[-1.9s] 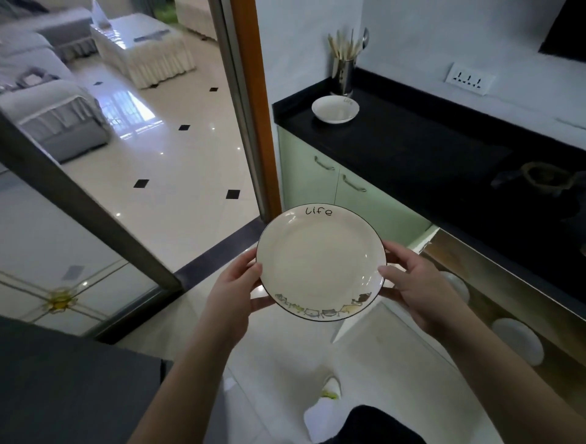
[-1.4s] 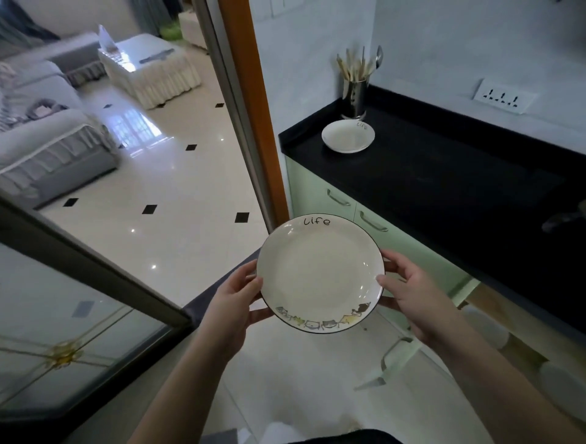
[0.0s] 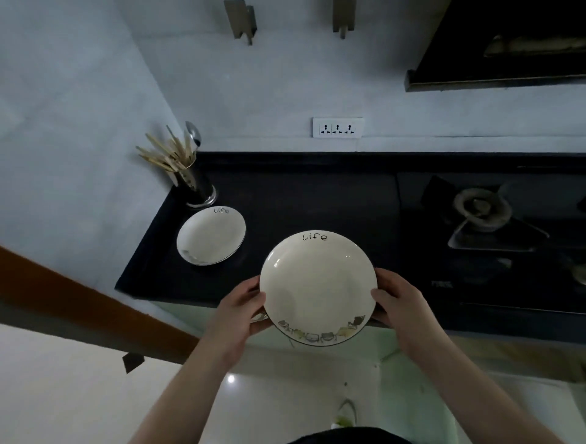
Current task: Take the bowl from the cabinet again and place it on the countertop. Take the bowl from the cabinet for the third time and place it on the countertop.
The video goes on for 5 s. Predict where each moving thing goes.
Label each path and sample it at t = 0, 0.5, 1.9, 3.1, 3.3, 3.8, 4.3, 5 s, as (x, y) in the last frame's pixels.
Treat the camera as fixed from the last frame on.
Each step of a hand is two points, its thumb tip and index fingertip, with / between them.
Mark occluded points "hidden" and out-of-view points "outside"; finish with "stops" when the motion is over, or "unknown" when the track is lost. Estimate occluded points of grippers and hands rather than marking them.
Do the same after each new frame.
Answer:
white shallow bowl with 'Life' print: (318, 287) (318, 268) (329, 247) (328, 241) stops
left hand: (266, 293)/(269, 276) (278, 266)/(280, 255) (294, 241)/(291, 233) (290, 233)/(282, 221) (288, 238)/(285, 221) (258, 239)/(265, 217) (364, 361)/(394, 325) outside
right hand: (373, 295)/(364, 271) (360, 271)/(356, 253) (360, 245)/(363, 235) (350, 232)/(352, 228) (333, 238)/(342, 236) (306, 263)/(324, 252) outside/(455, 440) outside

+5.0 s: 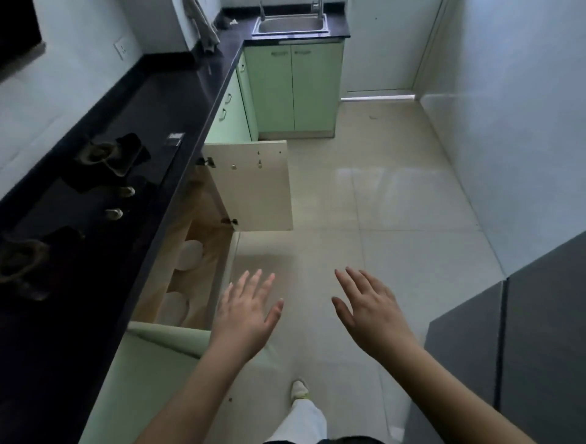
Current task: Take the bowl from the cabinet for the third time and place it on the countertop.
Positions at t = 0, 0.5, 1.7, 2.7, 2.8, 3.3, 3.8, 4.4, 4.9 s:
left hand: (279, 297)/(271, 269) (312, 237)/(310, 212) (227, 214)/(204, 212) (215, 225)/(194, 236) (217, 232)/(196, 241) (213, 247)/(193, 254) (200, 265)/(183, 269) (202, 293)/(189, 297) (198, 307)/(184, 309)
right hand: (335, 295)/(338, 265) (359, 244)/(366, 223) (251, 187)/(236, 177) (217, 203)/(198, 206) (218, 206)/(200, 208) (216, 219)/(199, 220) (205, 252)/(192, 254) (199, 277)/(186, 279) (201, 293)/(186, 295)

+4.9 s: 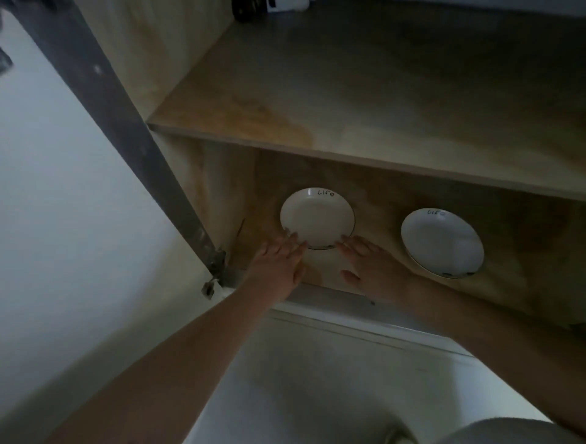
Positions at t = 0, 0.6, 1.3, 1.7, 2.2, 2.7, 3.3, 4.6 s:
white shallow bowl with 'Life' print: (317, 218) (317, 218) (314, 250) (314, 250) (320, 264) (311, 264) hidden hidden
left hand: (305, 266)/(304, 237) (304, 259)/(305, 234) (306, 265)/(304, 265) (277, 230)/(280, 233) (268, 229)/(288, 244) (261, 243)/(274, 246) (101, 418)/(161, 397) unknown
right hand: (339, 271)/(336, 239) (325, 263)/(327, 238) (334, 286)/(329, 266) (345, 256)/(351, 237) (358, 255)/(350, 252) (355, 258)/(354, 257) outside/(434, 402) unknown

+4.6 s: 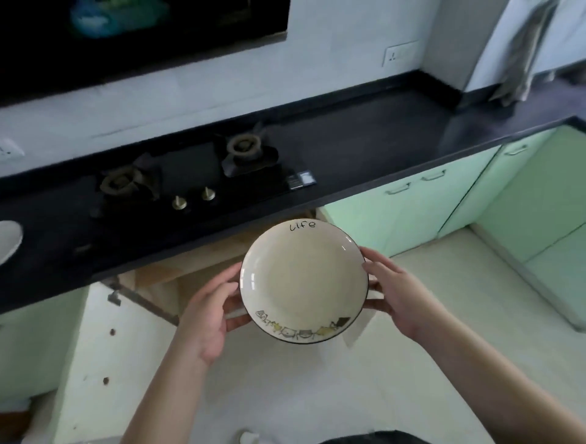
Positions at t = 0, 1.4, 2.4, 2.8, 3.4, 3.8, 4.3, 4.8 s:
white shallow bowl with 'Life' print: (304, 280) (460, 151) (390, 122) (369, 121) (348, 134) (340, 134) (337, 138) (334, 138)
left hand: (236, 288)/(248, 264) (411, 148)/(411, 138) (359, 128)/(355, 122) (342, 124)/(339, 117) (325, 138)/(319, 134) (316, 140)/(312, 135) (313, 143)/(308, 138) (311, 141)/(307, 137)
right hand: (363, 266)/(348, 251) (518, 134)/(510, 127) (423, 104)/(415, 98) (396, 109)/(390, 104) (371, 122)/(366, 117) (363, 123)/(358, 116) (360, 126)/(354, 121) (357, 126)/(351, 121)

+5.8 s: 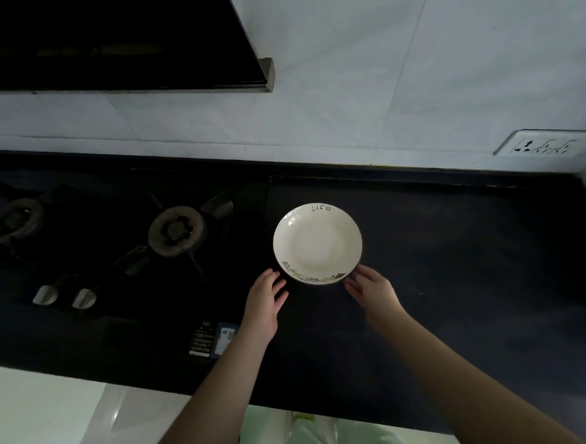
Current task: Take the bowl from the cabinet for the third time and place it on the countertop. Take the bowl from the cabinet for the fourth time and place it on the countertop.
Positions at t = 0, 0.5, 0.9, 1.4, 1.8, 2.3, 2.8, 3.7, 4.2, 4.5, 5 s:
white shallow bowl with 'Life' print: (318, 244) (314, 220) (313, 214) stops
left hand: (274, 276)/(270, 269) (271, 244)/(276, 240) (284, 283)/(291, 280) (292, 396)/(288, 355) outside outside unknown
right hand: (357, 280)/(352, 267) (342, 257)/(345, 244) (358, 276)/(353, 274) (368, 389)/(371, 355) outside outside outside outside outside outside outside

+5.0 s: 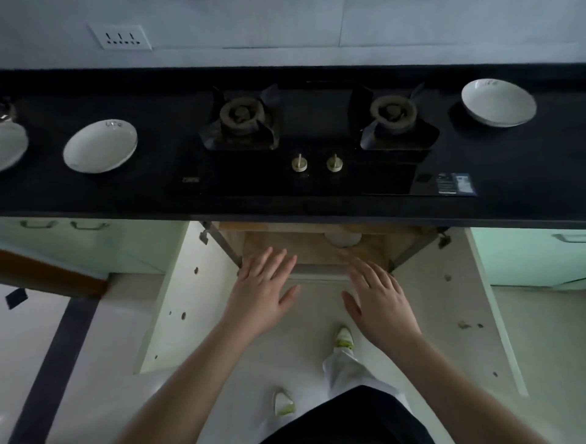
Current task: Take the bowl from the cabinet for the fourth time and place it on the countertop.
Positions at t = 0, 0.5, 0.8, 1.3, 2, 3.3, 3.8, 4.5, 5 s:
white shallow bowl with 'Life' print: (343, 238) (343, 238) (343, 238) (343, 238) (343, 238) (343, 238) (340, 242) (340, 246) (337, 251)
left hand: (297, 284)/(293, 252) (309, 256)/(304, 236) (304, 248)/(299, 233) (298, 240)/(292, 227) (299, 243)/(295, 229) (311, 244)/(315, 245) (316, 243)/(322, 246) (310, 238)/(316, 243) (312, 238)/(324, 245)
right hand: (345, 292)/(349, 266) (333, 253)/(336, 234) (323, 248)/(325, 232) (316, 241)/(320, 230) (316, 248)/(317, 233) (339, 260)/(340, 246) (341, 258)/(338, 254) (365, 243)/(357, 250) (359, 245)/(352, 249)

